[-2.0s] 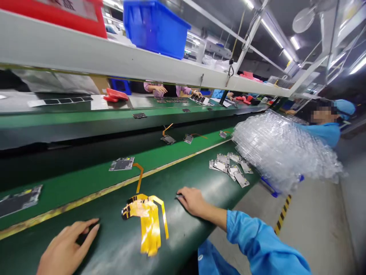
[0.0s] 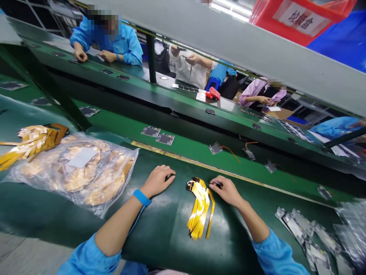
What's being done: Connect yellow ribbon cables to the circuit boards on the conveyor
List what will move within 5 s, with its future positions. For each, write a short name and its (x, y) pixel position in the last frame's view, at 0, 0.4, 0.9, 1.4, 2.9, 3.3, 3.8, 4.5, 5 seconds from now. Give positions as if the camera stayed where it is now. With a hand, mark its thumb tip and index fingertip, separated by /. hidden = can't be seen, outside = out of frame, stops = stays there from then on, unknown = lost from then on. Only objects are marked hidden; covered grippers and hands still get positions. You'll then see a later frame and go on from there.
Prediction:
dark circuit board: (165, 139) (165, 139) (165, 139) (180, 140) (187, 143) (189, 144) (192, 144) (195, 147) (198, 147)
yellow ribbon cable: (213, 209) (213, 208) (219, 197) (203, 171) (195, 159) (197, 161) (201, 160) (208, 164) (218, 149)
left hand: (174, 176)/(175, 177) (174, 176)/(174, 177) (173, 176)/(174, 176) (181, 145)/(181, 141) (186, 156)/(188, 152) (188, 158)/(191, 152) (194, 160)/(196, 153) (203, 162)/(201, 154) (200, 162)/(201, 158)
right hand: (210, 185)/(210, 185) (209, 192)/(210, 190) (216, 179)/(217, 183) (199, 163)/(198, 163) (195, 149)/(195, 154) (196, 150)/(196, 154) (199, 151)/(199, 154) (202, 151)/(200, 152) (213, 159)/(213, 160)

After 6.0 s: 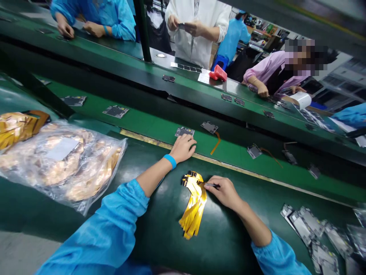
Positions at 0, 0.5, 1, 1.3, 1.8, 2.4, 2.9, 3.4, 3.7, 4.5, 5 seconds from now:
dark circuit board: (185, 133) (192, 134) (197, 135) (199, 135) (203, 137) (208, 138) (212, 139) (216, 139) (217, 140) (226, 144) (233, 135)
yellow ribbon cable: (202, 195) (212, 181) (208, 153) (207, 151) (212, 153) (218, 155) (222, 156) (227, 156) (232, 155) (248, 148) (248, 148)
left hand: (194, 146)/(196, 145) (195, 137)/(194, 139) (194, 139)/(194, 142) (194, 142)/(197, 143) (196, 144)/(200, 144) (199, 146)/(203, 146) (203, 148)/(207, 148) (214, 154)/(217, 147) (218, 156)/(219, 149) (223, 164)/(223, 156) (222, 161)/(222, 153)
right hand: (205, 186)/(205, 189) (216, 170)/(215, 170) (205, 143)/(205, 144) (205, 141)/(204, 142) (208, 142)/(207, 142) (211, 143)/(211, 144) (213, 144)/(213, 146) (216, 145)/(216, 148) (220, 143)/(218, 146) (242, 154)/(240, 156) (246, 158)/(242, 159)

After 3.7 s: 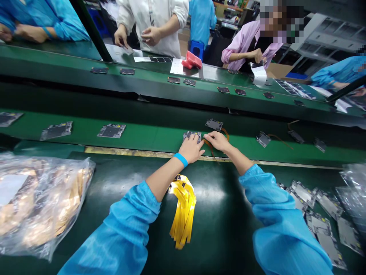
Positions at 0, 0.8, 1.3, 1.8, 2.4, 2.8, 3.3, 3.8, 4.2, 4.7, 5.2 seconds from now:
dark circuit board: (192, 137) (200, 140) (206, 129) stops
dark circuit board: (112, 131) (112, 131) (112, 131) (112, 131) (112, 131) (112, 131) (112, 131) (112, 131) (112, 131) (154, 134) (159, 134)
yellow ribbon cable: (212, 150) (225, 140) stops
yellow ribbon cable: hidden hidden hidden hidden (170, 216) (171, 218) (150, 213) (184, 184) (187, 174) (186, 159) (180, 155)
left hand: (204, 151)/(204, 142) (210, 158)/(209, 150) (208, 155)/(207, 146) (204, 152)/(207, 149) (174, 146)/(176, 149) (174, 147)/(176, 150) (174, 147)/(176, 151) (177, 147)/(178, 150) (185, 156)/(181, 161) (161, 138)/(161, 140) (164, 138)/(165, 139)
right hand: (204, 137)/(203, 140) (227, 144)/(226, 145) (231, 147)/(229, 148) (225, 149)/(227, 150) (208, 162)/(209, 164) (162, 205)/(160, 198) (141, 212)/(146, 201) (176, 165)/(182, 155) (177, 160)/(185, 155) (181, 142)/(185, 146) (177, 140)/(179, 142)

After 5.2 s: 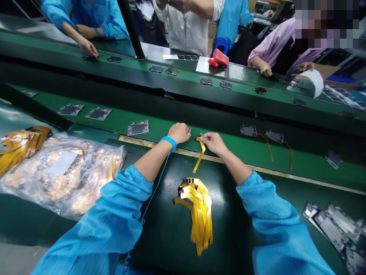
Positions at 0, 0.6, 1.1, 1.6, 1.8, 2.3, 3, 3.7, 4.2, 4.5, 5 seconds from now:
dark circuit board: (185, 131) (187, 134) (191, 135) (194, 136) (194, 137) (200, 138) (212, 118) stops
dark circuit board: (138, 128) (138, 128) (138, 128) (138, 128) (138, 128) (138, 128) (138, 128) (138, 128) (159, 142) (167, 141) (176, 139)
yellow ribbon cable: (201, 154) (199, 152) (205, 153) (210, 156) (211, 157) (233, 126) stops
yellow ribbon cable: hidden hidden hidden hidden hidden hidden hidden (205, 206) (208, 198) (217, 178) (207, 159)
left hand: (187, 135)/(186, 136) (186, 143)/(191, 137) (192, 146)/(197, 139) (201, 150)/(204, 140) (203, 150)/(205, 141) (206, 156)/(205, 150) (207, 154)/(208, 148) (203, 146)/(202, 148) (189, 136)/(190, 138) (182, 135)/(182, 136) (183, 137)/(184, 139)
right hand: (199, 138)/(200, 141) (198, 137)/(197, 138) (200, 137)/(201, 139) (204, 134)/(203, 138) (206, 138)/(204, 139) (237, 144)/(235, 146) (239, 146)/(239, 147) (201, 191)/(203, 188) (213, 179)/(212, 181) (218, 163)/(217, 162) (201, 144)/(203, 145)

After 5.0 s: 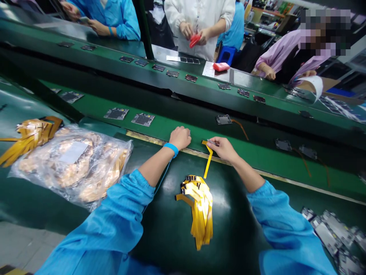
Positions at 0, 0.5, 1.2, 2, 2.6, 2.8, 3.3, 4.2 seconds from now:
dark circuit board: (184, 136) (191, 136) (196, 138) (203, 140) (208, 141) (212, 141) (228, 117) (228, 117)
yellow ribbon cable: (209, 159) (206, 151) (213, 153) (222, 154) (232, 160) (234, 161) (248, 125) (248, 125)
left hand: (187, 137)/(188, 138) (187, 143)/(191, 142) (191, 146)/(195, 145) (202, 152)/(205, 144) (213, 155)/(212, 146) (213, 156)/(213, 146) (216, 161)/(214, 149) (210, 150)/(211, 152)
right hand: (205, 144)/(206, 145) (200, 138)/(199, 141) (205, 140)/(205, 143) (209, 141)/(210, 145) (212, 142)/(209, 142) (215, 143)/(213, 144) (251, 148)/(247, 149) (203, 188)/(204, 186)

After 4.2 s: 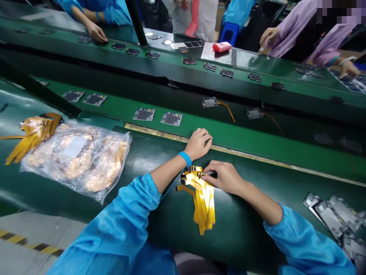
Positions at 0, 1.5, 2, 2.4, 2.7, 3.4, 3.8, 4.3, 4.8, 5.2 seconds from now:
dark circuit board: (172, 118) (190, 120) (190, 122) (192, 123) (195, 124) (199, 125) (202, 125) (206, 126) (210, 127) (218, 109)
yellow ribbon cable: (205, 191) (208, 148) (200, 141) (203, 141) (206, 142) (214, 142) (217, 143) (222, 148) (237, 117) (237, 117)
left hand: (210, 139)/(212, 142) (190, 124)/(190, 126) (188, 131)/(191, 130) (191, 132)/(194, 130) (193, 133)/(196, 130) (200, 137)/(203, 132) (210, 140)/(211, 132) (215, 142)/(214, 132) (217, 148)/(217, 140) (217, 147)/(218, 137)
right hand: (204, 177)/(204, 175) (205, 133)/(205, 135) (201, 127)/(200, 128) (204, 128)/(203, 129) (207, 128)/(205, 130) (211, 128)/(210, 132) (214, 129)/(213, 132) (215, 128)/(214, 130) (242, 137)/(239, 139) (249, 141)/(246, 143)

